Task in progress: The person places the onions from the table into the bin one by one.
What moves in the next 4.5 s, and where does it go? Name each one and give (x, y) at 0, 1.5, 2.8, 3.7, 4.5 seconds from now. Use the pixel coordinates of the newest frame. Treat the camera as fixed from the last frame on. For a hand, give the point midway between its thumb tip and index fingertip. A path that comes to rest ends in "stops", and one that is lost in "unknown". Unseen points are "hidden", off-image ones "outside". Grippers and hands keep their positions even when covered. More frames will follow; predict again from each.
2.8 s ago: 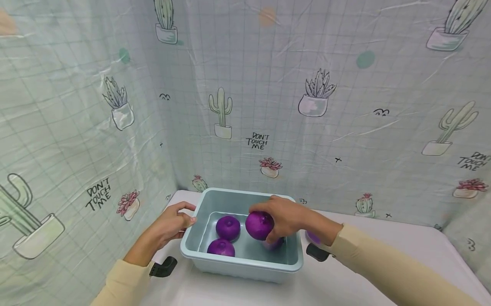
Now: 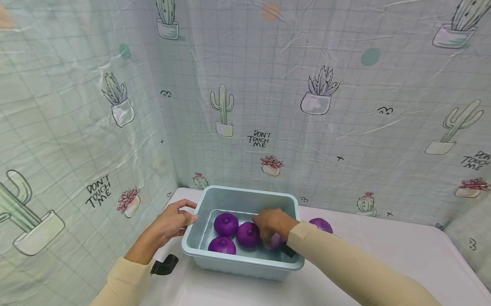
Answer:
purple onion: (274, 240) (270, 252) stops
purple onion: (319, 228) (319, 228) (319, 228) (332, 229) (329, 228)
right hand: (262, 239) (253, 248) (324, 230) (327, 233) (323, 231)

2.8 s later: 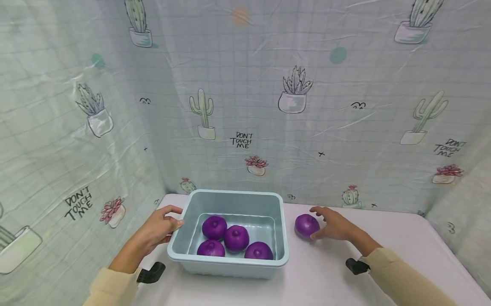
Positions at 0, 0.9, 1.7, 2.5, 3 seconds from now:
purple onion: (307, 226) (315, 224) (308, 222) (268, 215) (264, 215)
right hand: (310, 226) (312, 228) (304, 226) (266, 217) (261, 218)

